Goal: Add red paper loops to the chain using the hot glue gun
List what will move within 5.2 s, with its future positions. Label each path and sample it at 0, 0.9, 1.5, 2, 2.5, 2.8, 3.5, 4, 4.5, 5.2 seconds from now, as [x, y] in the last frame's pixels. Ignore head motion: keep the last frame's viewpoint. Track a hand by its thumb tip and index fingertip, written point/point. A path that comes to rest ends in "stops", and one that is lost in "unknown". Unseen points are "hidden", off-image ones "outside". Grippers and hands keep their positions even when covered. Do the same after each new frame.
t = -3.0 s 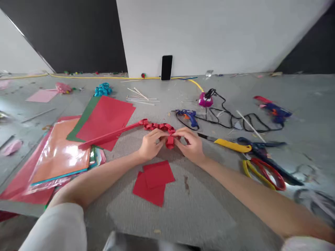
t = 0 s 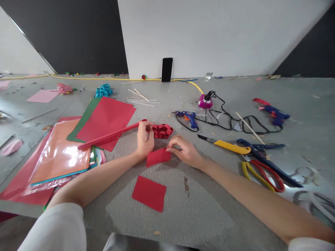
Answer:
blue hot glue gun: [188, 117] [188, 117] [188, 117] [188, 117] [199, 106] [203, 107] [192, 117] [188, 117] stops
red paper rectangle: [159, 156] [168, 139] [172, 132] [169, 128] [168, 127] [168, 127] [169, 131] [170, 136] stops
red paper rectangle: hidden [167, 153] [162, 158] stops
left hand: [153, 130]/[153, 127] [156, 125]/[161, 133] [165, 129]/[162, 136] [163, 127]/[160, 135] [161, 125]/[160, 133] [161, 125]/[159, 134] [163, 128]/[163, 133] stops
right hand: [166, 149]/[168, 149] [179, 134]/[178, 138] [191, 123]/[187, 123] [192, 121]/[193, 118] [198, 118]/[197, 114] [198, 118]/[198, 114] [182, 125]/[192, 124] [182, 125]/[188, 123] [182, 125]/[186, 124] [182, 125]/[187, 126]

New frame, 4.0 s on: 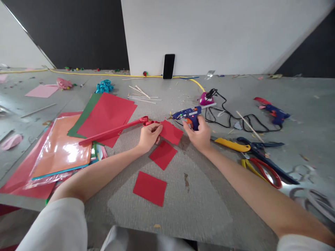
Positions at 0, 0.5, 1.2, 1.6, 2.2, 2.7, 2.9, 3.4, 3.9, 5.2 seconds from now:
red paper rectangle: [171, 132] [170, 132] [171, 132] [170, 132] [170, 132] [169, 131] [169, 130] [167, 127] [166, 125] [162, 123]
left hand: [164, 125]/[164, 130] [163, 124]/[164, 128] [163, 124]/[164, 127] [163, 124]/[164, 128] [163, 124]/[163, 127] [161, 123]/[162, 126] [162, 122]/[162, 126] [159, 120]/[160, 125] [157, 119]/[158, 124] [152, 118]/[152, 124]
right hand: [183, 122]/[189, 121] [183, 122]/[188, 121] [183, 122]/[188, 123] [184, 122]/[188, 123] [184, 122]/[187, 122] [184, 122]/[187, 122] [185, 122]/[187, 122] [186, 122]/[188, 122] [186, 122]/[189, 124] [190, 121]/[191, 121]

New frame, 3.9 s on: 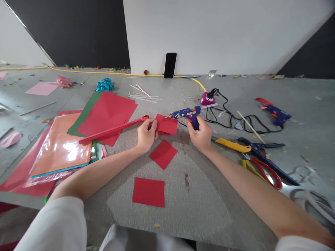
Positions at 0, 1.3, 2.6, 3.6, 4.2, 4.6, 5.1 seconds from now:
red paper rectangle: [166, 125] [163, 122] [165, 121] [171, 131] [181, 132] [178, 130] [175, 129]
left hand: [158, 119]/[158, 123] [153, 117]/[152, 124] [156, 118]/[154, 124] [169, 129]/[164, 129] [170, 131]/[165, 130] [169, 129]/[165, 127] [167, 126]/[165, 128]
right hand: [187, 122]/[190, 123] [191, 121]/[191, 120] [189, 118]/[196, 113] [171, 151]/[175, 123] [171, 141]/[175, 124] [175, 137]/[173, 125] [181, 127]/[177, 127]

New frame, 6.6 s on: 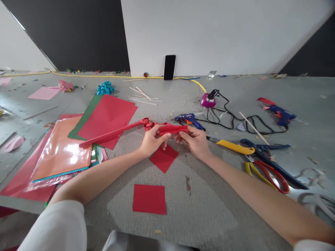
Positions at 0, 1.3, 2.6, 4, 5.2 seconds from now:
left hand: [172, 134]/[168, 131] [169, 131]/[165, 136] [168, 129]/[163, 136] [171, 134]/[170, 135] [166, 130]/[165, 131]
right hand: [178, 132]/[175, 131] [181, 130]/[181, 133] [180, 129]/[179, 130] [176, 133]/[180, 126] [182, 127]/[182, 129]

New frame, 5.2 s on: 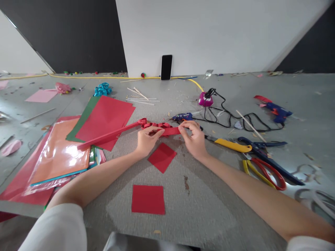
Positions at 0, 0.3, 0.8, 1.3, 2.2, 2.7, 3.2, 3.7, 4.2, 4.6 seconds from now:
red paper rectangle: [171, 131] [171, 131] [170, 129] [173, 131] [173, 136] [172, 135] [172, 133] [175, 131] [178, 134] [174, 129]
left hand: [164, 130]/[163, 131] [163, 129]/[162, 131] [162, 128]/[161, 130] [167, 133]/[164, 134] [168, 135]/[167, 136] [168, 134]/[167, 137] [173, 138]/[169, 142] [172, 136]/[167, 141] [173, 138]/[171, 144] [172, 135]/[168, 141]
right hand: [180, 127]/[179, 129] [188, 123]/[187, 127] [191, 123]/[188, 135] [177, 131]/[177, 126] [177, 132]/[177, 135] [179, 130]/[176, 133] [181, 127]/[181, 132] [172, 134]/[174, 137] [170, 138]/[173, 139] [182, 125]/[180, 131]

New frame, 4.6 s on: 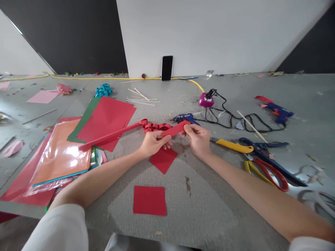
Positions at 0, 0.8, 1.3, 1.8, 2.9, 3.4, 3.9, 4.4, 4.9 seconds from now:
blue hot glue gun: [186, 118] [186, 118] [186, 118] [185, 119] [196, 118] [195, 120] stops
red paper rectangle: [175, 130] [171, 133] [171, 148] [173, 153] [167, 141] [166, 141] [166, 140] [166, 140] [160, 135]
left hand: [173, 136]/[169, 142] [172, 137]/[169, 141] [169, 151]/[173, 145] [178, 162]/[181, 150] [174, 147]/[175, 134] [175, 144]/[173, 135] [174, 143]/[172, 133] [174, 144]/[172, 133] [161, 132]/[167, 131]
right hand: [184, 125]/[181, 131] [177, 132]/[176, 135] [187, 128]/[186, 122] [190, 122]/[190, 122] [187, 126]/[192, 124] [186, 128]/[192, 126] [183, 129]/[192, 126] stops

